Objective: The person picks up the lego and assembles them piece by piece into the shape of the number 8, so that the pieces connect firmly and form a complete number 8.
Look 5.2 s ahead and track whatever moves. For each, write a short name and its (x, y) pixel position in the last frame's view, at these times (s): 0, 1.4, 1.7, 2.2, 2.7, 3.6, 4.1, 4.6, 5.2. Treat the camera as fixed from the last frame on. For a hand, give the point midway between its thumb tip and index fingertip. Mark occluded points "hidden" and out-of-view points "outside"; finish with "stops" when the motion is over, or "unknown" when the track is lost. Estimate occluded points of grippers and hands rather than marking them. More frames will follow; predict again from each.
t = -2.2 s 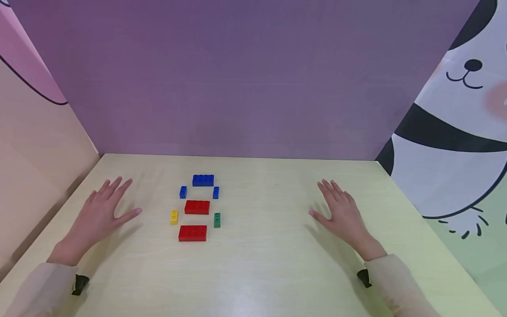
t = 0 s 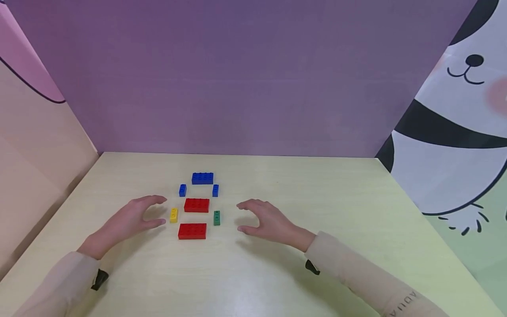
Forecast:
small yellow lego brick: (173, 215) (173, 215) (173, 215) (173, 214) (173, 214) (172, 211) (173, 211) (176, 216) (178, 224)
left hand: (179, 210) (189, 214) (188, 213) (188, 214) (188, 214) (186, 212) (187, 211) (189, 216) (192, 223)
right hand: (249, 216) (219, 228) (216, 230) stops

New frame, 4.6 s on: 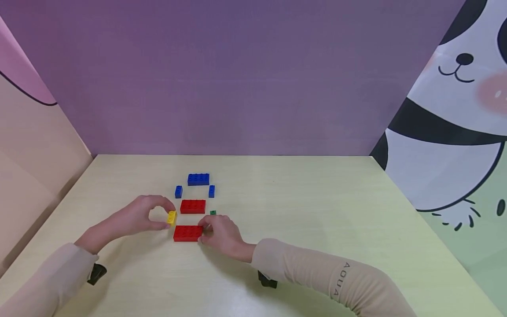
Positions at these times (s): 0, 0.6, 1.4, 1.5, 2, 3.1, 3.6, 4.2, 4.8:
small yellow lego brick: (172, 217) (175, 226) stops
left hand: (185, 217) (189, 224) (190, 227) stops

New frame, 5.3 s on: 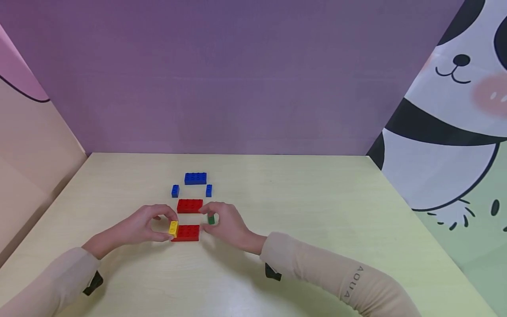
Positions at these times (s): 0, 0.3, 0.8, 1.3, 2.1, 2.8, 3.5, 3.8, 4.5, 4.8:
small green lego brick: (211, 218) (211, 218) (211, 218) (212, 217) (212, 216) (204, 220) (195, 229) stops
right hand: (211, 217) (214, 214) (218, 214) (220, 214) (221, 214) (214, 217) (205, 226) stops

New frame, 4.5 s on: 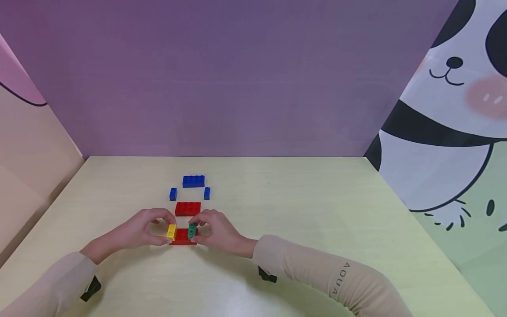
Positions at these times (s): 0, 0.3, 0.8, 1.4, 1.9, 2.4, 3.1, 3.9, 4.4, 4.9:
left hand: (186, 231) (187, 231) (186, 231) (187, 231) (187, 231) (187, 232) (188, 229) (184, 208) (189, 204) (192, 208)

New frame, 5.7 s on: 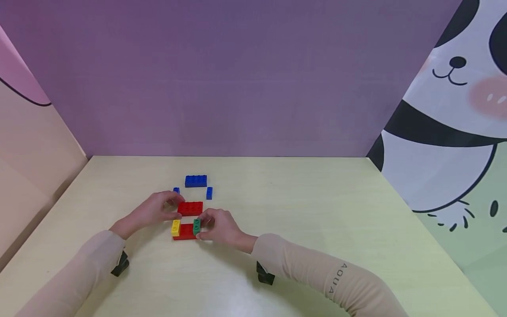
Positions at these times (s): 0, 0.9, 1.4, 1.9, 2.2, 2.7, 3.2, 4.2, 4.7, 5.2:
long red lego brick: (190, 209) (184, 203) (181, 202) (184, 211) (185, 217) (185, 221) stops
left hand: (195, 208) (189, 202) (186, 202) (188, 210) (189, 216) (189, 220) stops

